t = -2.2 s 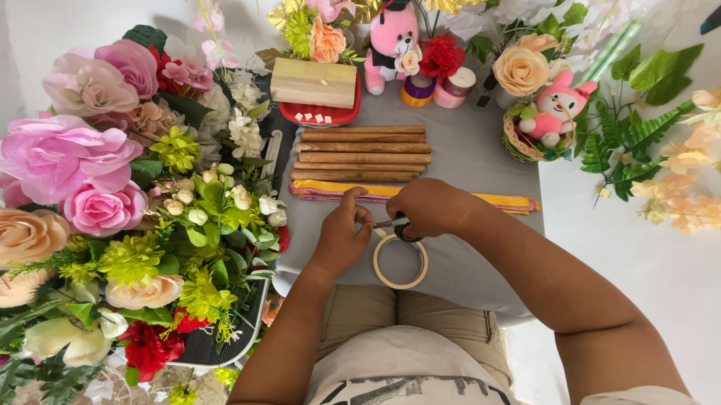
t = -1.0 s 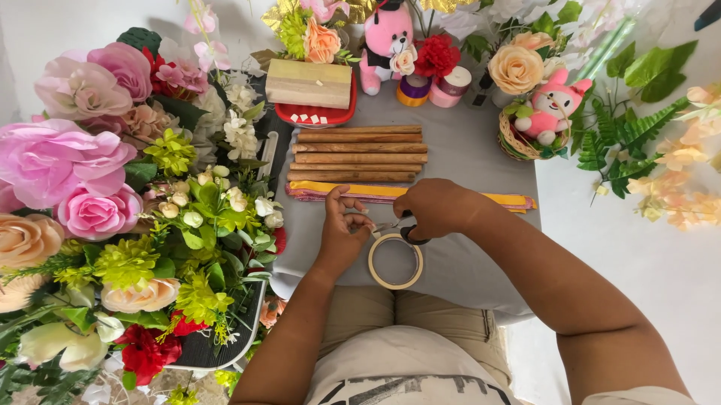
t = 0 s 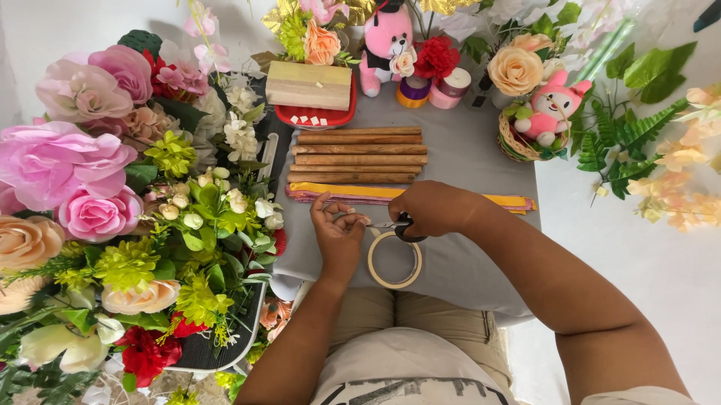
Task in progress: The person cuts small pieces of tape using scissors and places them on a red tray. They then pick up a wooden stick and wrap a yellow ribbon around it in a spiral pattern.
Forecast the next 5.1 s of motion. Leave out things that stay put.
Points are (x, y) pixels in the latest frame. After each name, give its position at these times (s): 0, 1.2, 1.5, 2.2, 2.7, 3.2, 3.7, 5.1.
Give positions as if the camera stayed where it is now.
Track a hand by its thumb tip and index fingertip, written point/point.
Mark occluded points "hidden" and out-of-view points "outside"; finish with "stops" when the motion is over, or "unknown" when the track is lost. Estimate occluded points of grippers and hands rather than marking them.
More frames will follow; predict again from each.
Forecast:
black-handled scissors: (399, 226) (395, 228) (394, 228) (389, 233) (331, 46) (316, 48) (310, 74) (314, 69)
roll of masking tape: (394, 260) (394, 259) (394, 259) (393, 260) (311, 71) (302, 76) stops
small piece of tape: hidden hidden hidden (338, 224) (339, 225) (338, 226) (336, 223) (345, 207)
left hand: (362, 221)/(326, 193) (369, 232)/(355, 179) (371, 232)/(356, 179) (335, 224)/(300, 188) (337, 223)/(309, 193) (336, 226)/(310, 196) (329, 221)/(310, 189) (340, 209)/(335, 184)
right hand: (408, 235)/(401, 223) (403, 237)/(396, 220) (401, 237)/(394, 223) (403, 241)/(390, 223) (333, 63)/(341, 45) (325, 67)/(326, 45) (315, 79)/(310, 66) (341, 121)/(342, 122)

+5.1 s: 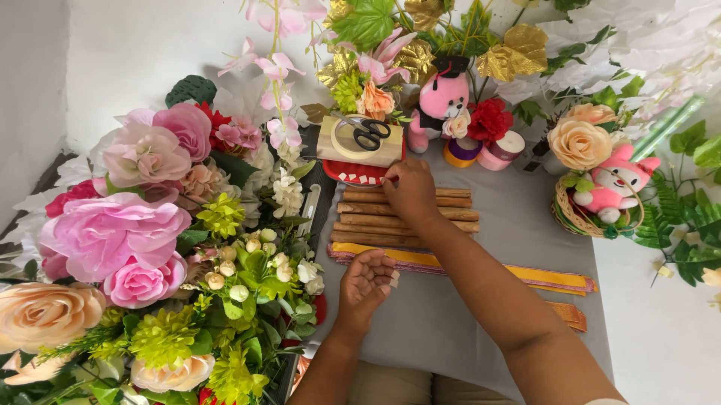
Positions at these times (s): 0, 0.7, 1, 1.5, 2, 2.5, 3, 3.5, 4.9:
small piece of tape: hidden (381, 243) (398, 188) (396, 176) stops
small piece of tape: (393, 282) (395, 282) (393, 282) (388, 278) (383, 273) (377, 269) (374, 267) (372, 266) (405, 171)
left hand: (388, 285)/(383, 255) (384, 284)/(371, 238) (382, 283)/(351, 234) (370, 276)/(349, 234) (357, 272)/(335, 234) (353, 270)/(330, 238) (355, 269)/(332, 238) (352, 272)/(332, 238) (342, 279)/(326, 245)
right hand: (386, 180)/(387, 181) (381, 248)/(379, 246) (401, 190)/(399, 190) (398, 177)/(403, 173) (376, 259)/(367, 258) (376, 242)/(377, 249) (343, 174)/(338, 179) (342, 173)/(326, 160) (407, 170)/(405, 174)

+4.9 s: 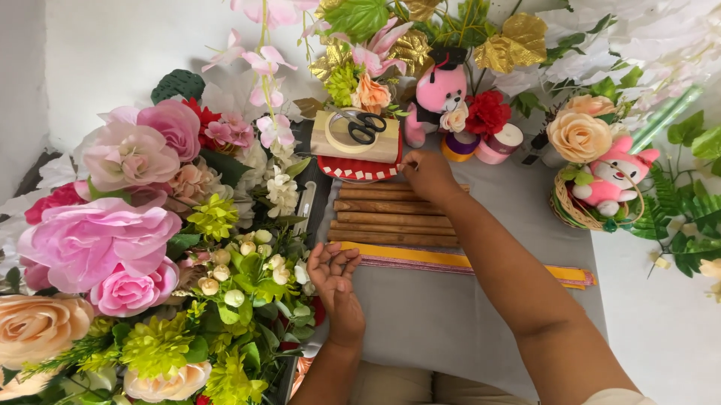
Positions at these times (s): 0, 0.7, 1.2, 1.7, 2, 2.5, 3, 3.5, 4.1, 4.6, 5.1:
wooden stick: (392, 238) (392, 238) (392, 238) (368, 293) (437, 234) (400, 217) (388, 239) (397, 238) (367, 285) (337, 354) (344, 352)
yellow ribbon: (448, 260) (448, 260) (448, 260) (448, 260) (448, 260) (448, 260) (448, 260) (448, 260) (448, 260) (448, 260) (457, 277)
left hand: (340, 281)/(322, 245) (338, 286)/(320, 255) (314, 303)/(299, 281) (361, 293)/(348, 264) (351, 291)/(336, 268) (356, 295)/(348, 280) (354, 291)/(348, 277) (334, 211)/(322, 199) (332, 262)/(301, 242) (302, 303)/(304, 287) (321, 300)/(332, 291)
right hand: (403, 165)/(401, 170) (399, 223)/(400, 214) (397, 219)/(397, 208) (381, 306)/(380, 289) (428, 240)/(423, 226) (395, 224)/(394, 218) (421, 213)/(421, 206) (485, 199)/(475, 195) (435, 360)/(433, 351) (358, 247)/(357, 249) (351, 245)/(355, 251)

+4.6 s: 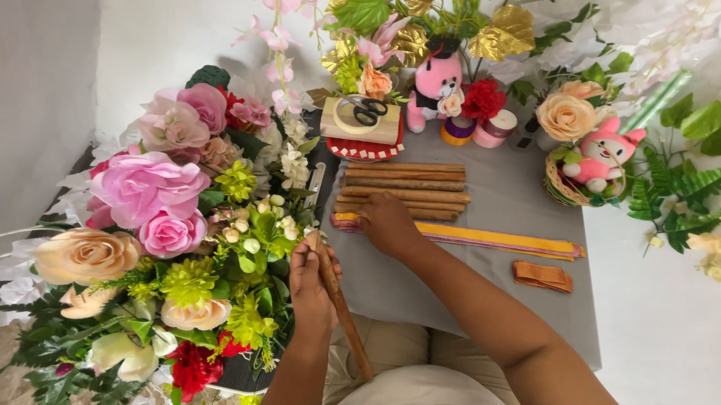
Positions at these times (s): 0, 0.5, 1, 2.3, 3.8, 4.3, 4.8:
wooden stick: (342, 309) (349, 307) (355, 302) (380, 319) (367, 290) hidden hidden
yellow ribbon: (448, 233) (449, 232) (455, 227) (406, 259) (405, 282) (410, 303) (415, 308)
left hand: (311, 256)/(313, 244) (328, 253)/(338, 248) (342, 242)/(352, 234) (400, 265)/(416, 257) (375, 249)/(385, 249) (401, 259)/(405, 262) (409, 266)/(412, 269)
right hand: (363, 217)/(362, 219) (358, 216)/(361, 223) (383, 190)/(383, 185) (422, 276)/(414, 265) (405, 151)/(401, 154) (403, 255)/(400, 255) (414, 255)/(415, 255)

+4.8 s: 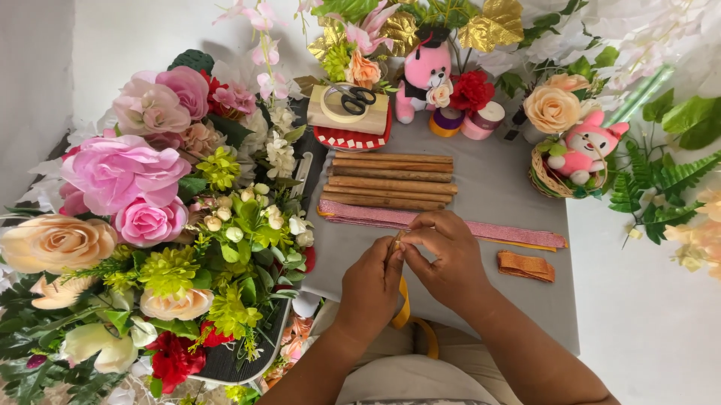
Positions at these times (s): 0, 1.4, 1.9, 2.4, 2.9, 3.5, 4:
wooden stick: hidden (403, 325) (408, 324) (407, 325) (408, 322) (411, 315) (420, 319)
yellow ribbon: (403, 295) (426, 257) (425, 260) (421, 262) (424, 256) (430, 259) (431, 263)
left hand: (397, 252)/(401, 255) (415, 258)/(421, 253) (422, 274)/(422, 262) (413, 272)/(417, 261) (425, 288)/(416, 284) (425, 287)/(416, 280) (417, 283)/(433, 283)
right hand: (403, 241)/(403, 240) (430, 267)/(432, 261) (427, 263)/(429, 266) (426, 268)/(422, 260) (428, 263)/(421, 252) (443, 267)/(445, 279) (438, 273)/(441, 284)

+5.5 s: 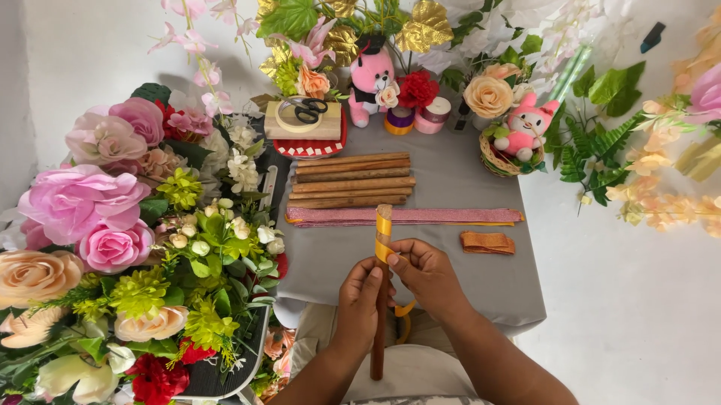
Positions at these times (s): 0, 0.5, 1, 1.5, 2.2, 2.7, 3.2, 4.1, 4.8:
wooden stick: (380, 292) (393, 295) (390, 295) (389, 297) (392, 295) (397, 274) (398, 267) (404, 251) (400, 249)
yellow ribbon: (383, 245) (391, 248) (390, 250) (389, 251) (391, 249) (400, 233) (404, 231) (410, 226) (401, 224)
small piece of tape: hidden hidden (395, 211) (392, 214) hidden hidden hidden (421, 173) hidden
left hand: (377, 269)/(386, 266) (388, 269)/(385, 265) (387, 276)/(392, 279) (394, 281)/(388, 280) (385, 282)/(395, 279) (397, 283)/(397, 280) (402, 285)/(395, 271) (406, 287)/(396, 272) (394, 278)/(406, 276)
right hand: (390, 256)/(385, 251) (395, 256)/(387, 255) (397, 262)/(393, 256) (396, 267)/(394, 265) (392, 273)/(385, 265) (400, 260)/(398, 250) (403, 259)/(400, 257) (405, 257)/(405, 253) (401, 259)/(398, 256)

